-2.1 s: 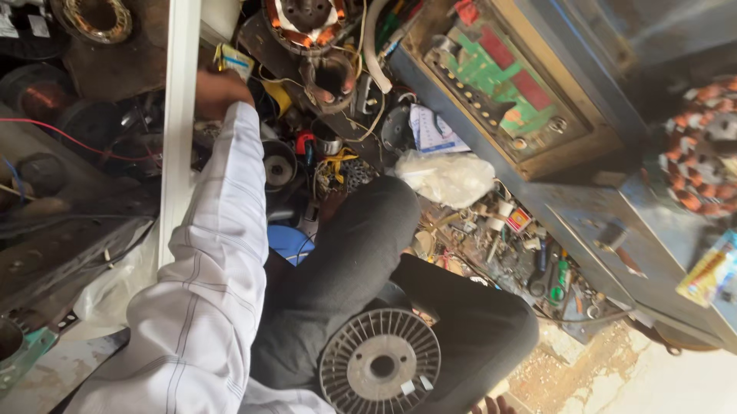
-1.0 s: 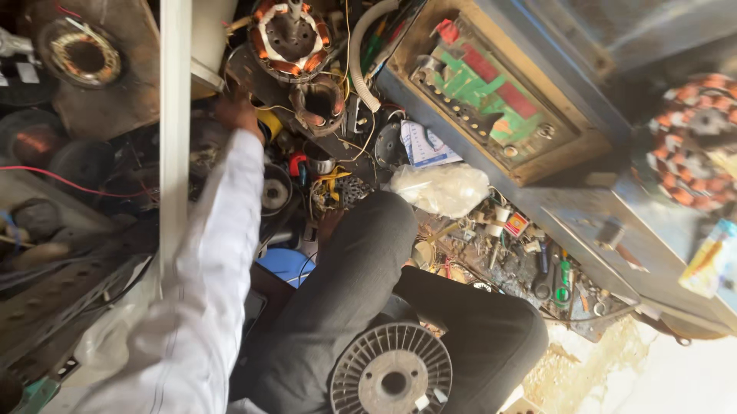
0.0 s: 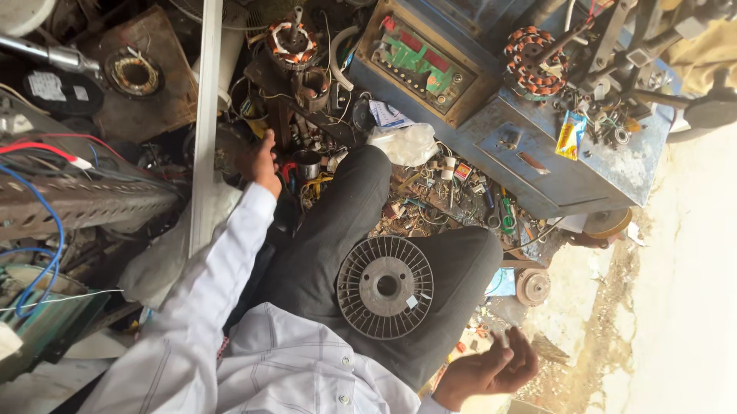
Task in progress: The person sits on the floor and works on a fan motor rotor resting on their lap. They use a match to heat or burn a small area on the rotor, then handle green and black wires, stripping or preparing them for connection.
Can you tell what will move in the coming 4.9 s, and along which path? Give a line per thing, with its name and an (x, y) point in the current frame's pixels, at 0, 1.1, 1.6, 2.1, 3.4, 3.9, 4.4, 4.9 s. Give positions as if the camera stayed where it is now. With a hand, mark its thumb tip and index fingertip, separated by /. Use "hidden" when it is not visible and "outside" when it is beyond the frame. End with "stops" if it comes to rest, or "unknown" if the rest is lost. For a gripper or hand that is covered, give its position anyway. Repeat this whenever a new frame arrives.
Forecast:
copper-wound fan motor rotor with shaft: (293, 43) (293, 43) hidden hidden (378, 297) stops
left hand: (271, 130)/(268, 135) outside unknown
right hand: (513, 351)/(528, 346) (250, 395)/(255, 370) (482, 377)/(447, 364) (462, 343)/(441, 340) (381, 327)/(390, 322) (393, 326)/(403, 316) (413, 324)/(415, 323) (381, 329)/(390, 323)

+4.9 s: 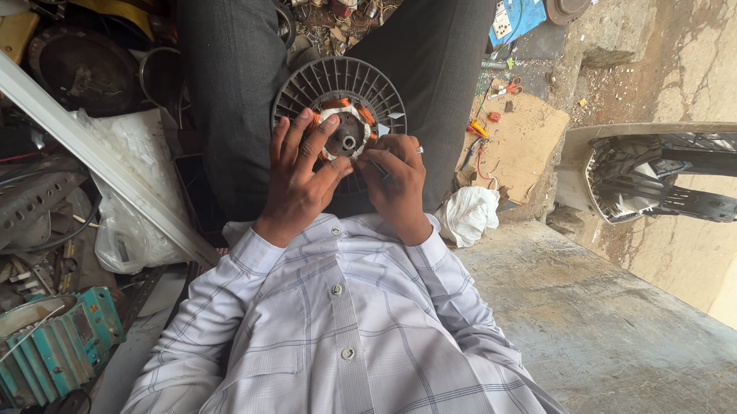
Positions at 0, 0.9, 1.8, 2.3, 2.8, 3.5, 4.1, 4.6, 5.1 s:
left hand: (350, 170)/(346, 164) (294, 142)/(282, 137) (296, 142)/(291, 134) (322, 128)/(306, 94) (316, 129)/(311, 96) (310, 132)/(315, 104) (310, 145)/(315, 127) (335, 168)/(338, 136) (340, 162)/(328, 117)
right hand: (359, 162)/(362, 153) (374, 131)/(380, 126) (368, 132)/(379, 136) (379, 115)/(388, 127) (421, 142)/(423, 155) (437, 144)/(437, 156) (410, 158)/(409, 149) (365, 160)/(365, 155) (367, 149)/(368, 139)

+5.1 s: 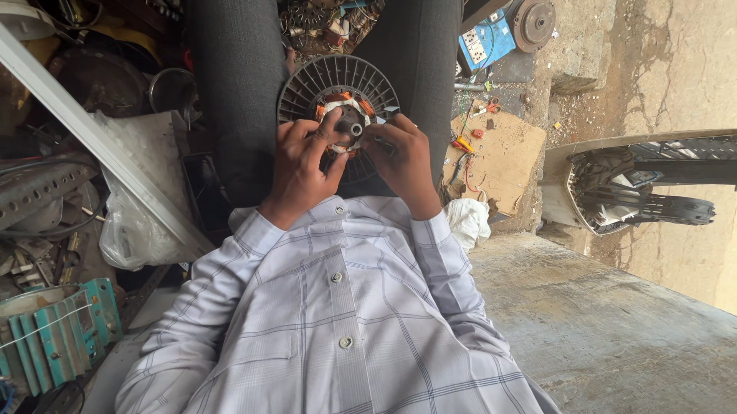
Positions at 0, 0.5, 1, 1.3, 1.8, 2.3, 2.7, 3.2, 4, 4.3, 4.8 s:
copper-wound fan motor rotor with shaft: (346, 124) (345, 125) (345, 134) (286, 137) (282, 132) (296, 136) (327, 130) (345, 120) (343, 120) (344, 105) (344, 105)
left hand: (345, 153)/(336, 106) (343, 143)/(328, 99) (330, 112)/(341, 107) (242, 98)/(263, 93) (231, 102)/(262, 91) (234, 97)/(260, 94) (272, 99)/(292, 96) (349, 132)/(347, 113) (343, 158)/(342, 152) (326, 122)/(324, 100) outside
right hand: (368, 144)/(369, 134) (388, 141)/(388, 140) (444, 150)/(446, 147) (419, 153)/(421, 151) (344, 165)/(347, 156) (339, 140)/(348, 134) (400, 140)/(398, 125) (405, 155)/(410, 145) (385, 144)/(388, 135) (410, 108)/(417, 92) outside

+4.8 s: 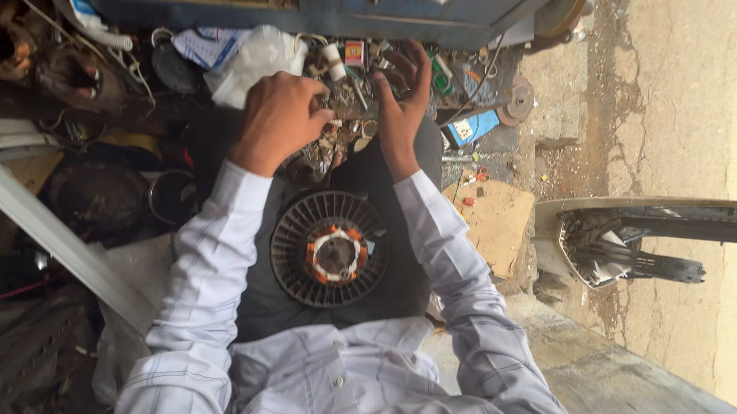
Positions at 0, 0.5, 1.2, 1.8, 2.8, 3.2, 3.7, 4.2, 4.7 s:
yellow and red matchbox: (355, 53) (353, 59) (334, 75) (345, 60) (347, 81) (345, 88) (338, 95) (336, 93) (332, 98)
left hand: (329, 114)/(322, 97) (345, 103)/(341, 89) (321, 64)/(339, 76) (351, 69)/(339, 45) (335, 68)/(346, 70) (332, 74)/(347, 78) (333, 75)/(343, 71) (326, 73)/(339, 76) (320, 64)/(339, 75)
right hand: (377, 77)/(415, 40) (361, 74)/(358, 46) (341, 84)/(355, 54) (363, 61)/(361, 56) (356, 67)/(356, 68) (362, 60)/(363, 60) (352, 78)/(349, 64) (355, 66)/(358, 59) (350, 74)/(352, 74)

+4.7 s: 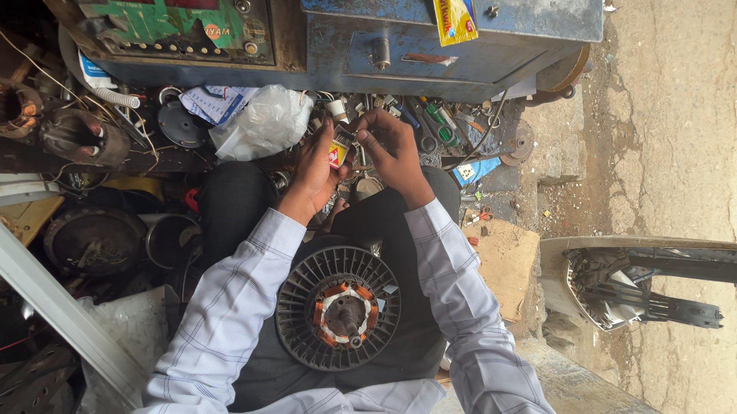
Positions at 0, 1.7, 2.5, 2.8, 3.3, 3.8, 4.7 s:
yellow and red matchbox: (337, 152) hidden (345, 383) (343, 404) (343, 411) (337, 413) (333, 408)
matchstick: (356, 136) hidden (388, 396) outside outside outside outside
right hand: (357, 132)/(359, 131) outside (405, 400)/(407, 401) outside outside outside outside

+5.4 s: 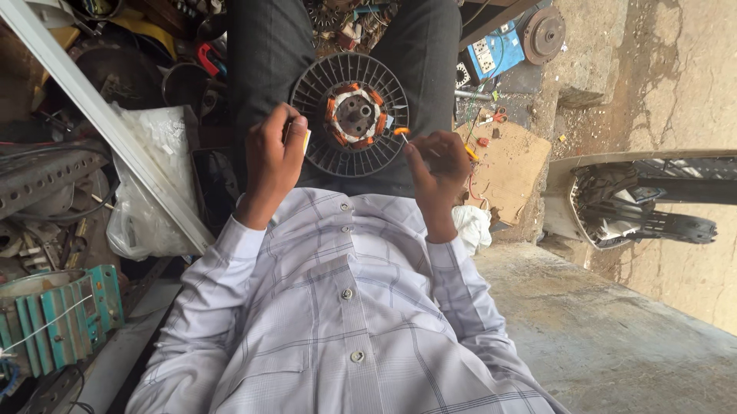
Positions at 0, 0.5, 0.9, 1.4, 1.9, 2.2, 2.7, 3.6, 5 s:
matchstick: (404, 137) (383, 128) (379, 123) (375, 124) (373, 125) (373, 125) (376, 119) (375, 120) (365, 138)
left hand: (305, 115)/(302, 122) (317, 133)/(305, 125) (310, 128)/(308, 120) (338, 68)/(352, 66) (407, 81)/(403, 112) (405, 85)/(402, 113) (401, 75)/(400, 107) (384, 63)/(394, 96) (395, 80)/(401, 107)
right hand: (409, 147)/(426, 138) (386, 130)/(414, 120) (385, 126)/(411, 119) (385, 129)/(410, 124) (383, 132)/(405, 127) (384, 132)/(407, 130) (383, 127)/(409, 126) (383, 127)/(409, 127) (373, 143)/(395, 144)

